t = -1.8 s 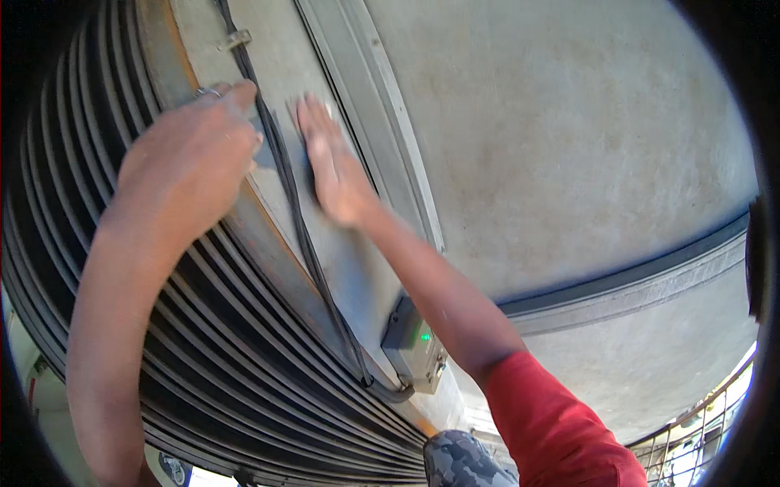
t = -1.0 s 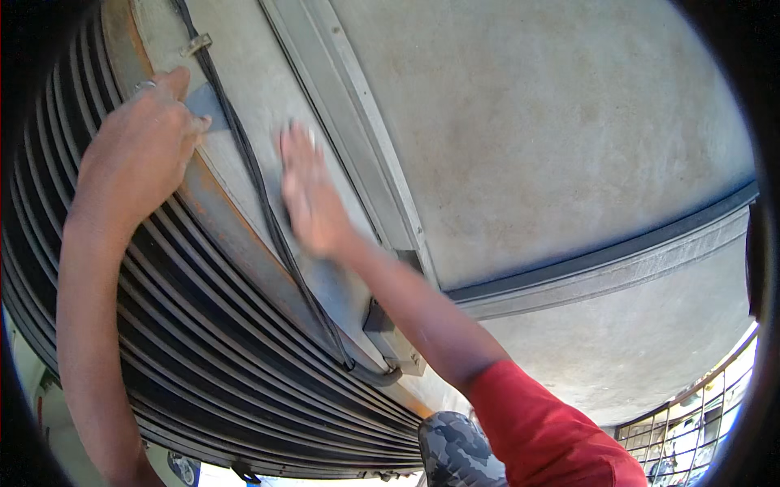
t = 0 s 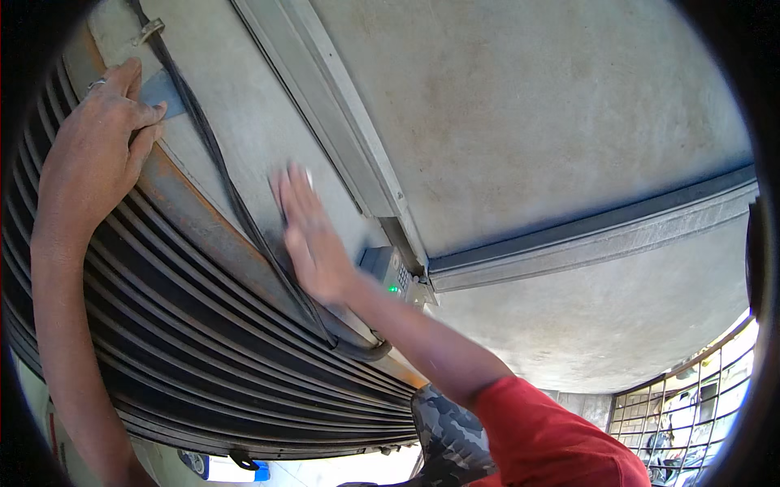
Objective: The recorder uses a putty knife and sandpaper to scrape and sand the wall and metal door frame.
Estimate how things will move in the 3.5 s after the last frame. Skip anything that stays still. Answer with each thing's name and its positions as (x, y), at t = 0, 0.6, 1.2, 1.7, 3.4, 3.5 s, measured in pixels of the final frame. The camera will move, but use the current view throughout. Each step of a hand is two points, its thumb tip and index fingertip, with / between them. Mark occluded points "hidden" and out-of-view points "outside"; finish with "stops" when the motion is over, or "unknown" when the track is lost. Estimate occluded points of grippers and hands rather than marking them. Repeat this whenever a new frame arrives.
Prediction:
folded blue-backed sandpaper: (289, 186) (263, 169) (310, 261) (318, 287) (349, 199) (328, 238)
right hand: (274, 227)/(283, 169) (273, 243)/(276, 174) (304, 329)/(289, 250) (320, 331)/(319, 278) (339, 231)/(340, 220) (334, 245)/(336, 226)

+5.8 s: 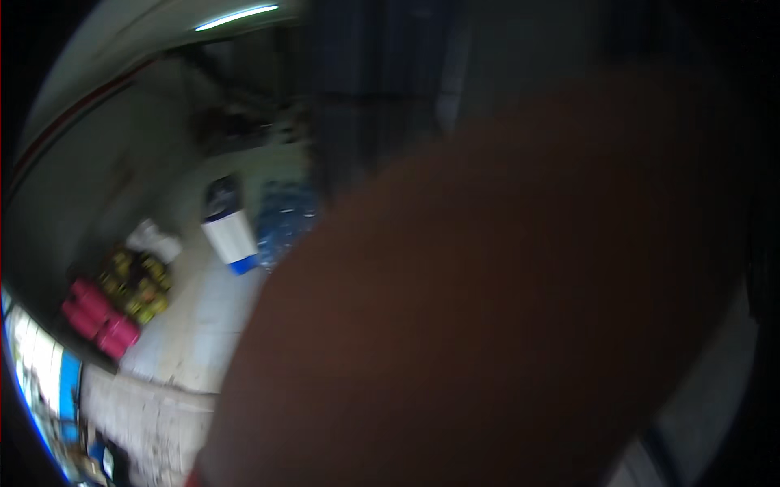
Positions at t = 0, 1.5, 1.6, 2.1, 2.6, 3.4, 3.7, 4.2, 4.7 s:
metal putty knife: hidden (726, 173) (726, 174) (719, 162) (721, 163) (723, 161) (720, 166) (729, 135) hidden
folded blue-backed sandpaper: hidden (643, 312) (641, 311) (622, 283) (618, 281) (663, 232) (687, 214) (694, 199) hidden
left hand: (583, 67)/(574, 53) (731, 177)/(720, 141) (724, 177)/(709, 139) (719, 159)/(712, 133) (719, 166)/(713, 140) (717, 159)/(714, 139) (714, 143)/(717, 144) (712, 105)/(702, 85) unknown
right hand: (681, 292)/(681, 271) (657, 316)/(658, 299) (658, 311)/(653, 293) (624, 283)/(657, 293) (592, 294)/(629, 280) (649, 249)/(665, 238) (675, 231)/(692, 215) (672, 240)/(692, 217) unknown

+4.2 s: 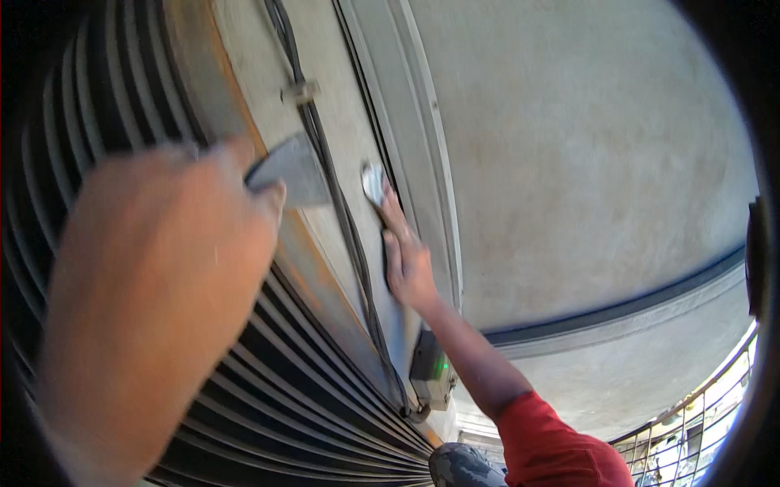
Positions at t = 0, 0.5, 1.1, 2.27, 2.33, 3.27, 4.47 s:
metal putty knife: (286, 173) (280, 169) (233, 171) (201, 127) (200, 127) (214, 198) (398, 300)
folded blue-backed sandpaper: (374, 185) (317, 39) (310, 41) outside outside (532, 62) outside
left hand: (230, 216)/(221, 192) (207, 254)/(239, 197) (172, 245)/(175, 181) (125, 213)/(134, 150) (127, 215)/(135, 151) (167, 292)/(157, 222) (364, 388)/(346, 325)
right hand: (390, 239)/(386, 202) (333, 87)/(325, 64) (325, 82)/(319, 67) outside outside (561, 41)/(540, 57) outside

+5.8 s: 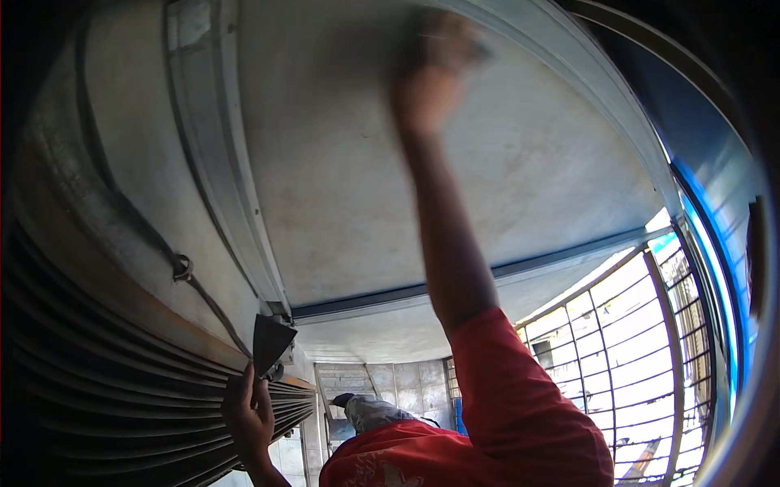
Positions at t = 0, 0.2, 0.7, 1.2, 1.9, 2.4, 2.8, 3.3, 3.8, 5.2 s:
metal putty knife: (268, 347) (293, 340) (266, 367) (264, 356) (277, 355) (263, 309) (318, 105) (415, 40) (414, 36) (284, 185)
folded blue-backed sandpaper: (455, 43) (339, 17) (581, 117) (604, 131) (610, 141) (591, 128) (527, 83) (575, 108) (549, 100) (265, 63)
left hand: (263, 380)/(254, 359) (281, 379)/(273, 357) (262, 400)/(253, 379) (257, 392)/(248, 371) (265, 389)/(257, 368) (258, 349)/(245, 321) (297, 163)/(298, 119) (355, 74)/(389, 42) (381, 90)/(399, 54) (289, 225)/(282, 198)
right hand: (419, 59)/(440, 25) (343, 60)/(327, 22) (563, 106)/(585, 99) (584, 125)/(600, 113) (579, 118)/(596, 117) (546, 118)/(569, 102) (510, 122)/(516, 95) (530, 124)/(547, 103) (531, 121)/(538, 98) (329, 86)/(306, 53)

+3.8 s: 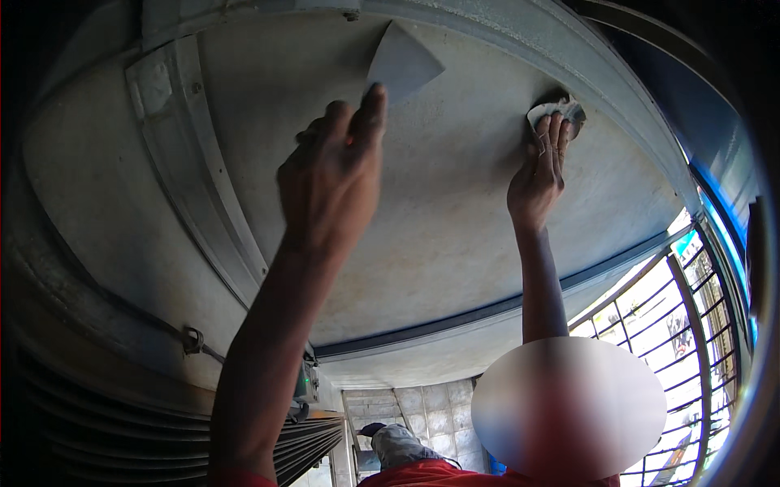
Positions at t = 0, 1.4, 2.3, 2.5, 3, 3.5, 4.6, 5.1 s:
metal putty knife: (396, 71) (282, 246) (305, 344) (284, 348) (287, 295) (268, 292) (296, 289) (289, 270)
folded blue-backed sandpaper: (556, 119) (240, 120) (292, 271) (369, 193) (375, 143) (420, 128) (504, 97) (491, 113)
left hand: (367, 140)/(381, 95) (293, 286)/(281, 261) (307, 379)/(298, 362) (293, 379)/(285, 362) (286, 338)/(278, 316) (274, 336)/(264, 312) (292, 332)/(285, 306) (292, 312)/(282, 285)
right hand: (538, 146)/(544, 119) (313, 136)/(281, 104) (313, 272)/(287, 260) (411, 219)/(397, 194) (444, 176)/(447, 140) (460, 173)/(466, 137) (532, 163)/(548, 137) (504, 167)/(515, 135)

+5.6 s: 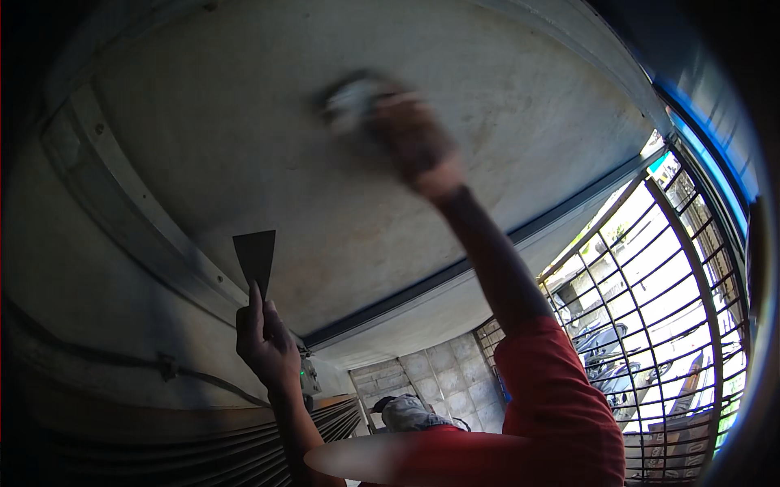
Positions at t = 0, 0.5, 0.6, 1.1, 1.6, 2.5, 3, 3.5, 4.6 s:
metal putty knife: (256, 263) (238, 246) (246, 229) (252, 216) (258, 250) (274, 283) (255, 300) (314, 266) (316, 324)
folded blue-backed sandpaper: (357, 105) (275, 195) (379, 146) (305, 163) (295, 75) (414, 154) (448, 183) (413, 236) (449, 266)
left hand: (263, 308)/(249, 283) (255, 289)/(238, 260) (257, 276)/(243, 244) (281, 252)/(259, 227) (283, 280)/(260, 259) (299, 314)/(279, 293) (274, 337)/(239, 319) (327, 302)/(322, 298) (326, 351)/(320, 349)
right hand: (407, 139)/(397, 105) (347, 191)/(322, 168) (415, 174)/(407, 148) (362, 163)/(339, 139) (336, 123)/(314, 96) (339, 44)/outside (450, 209)/(443, 194) (411, 260)/(410, 245) (444, 278)/(439, 274)

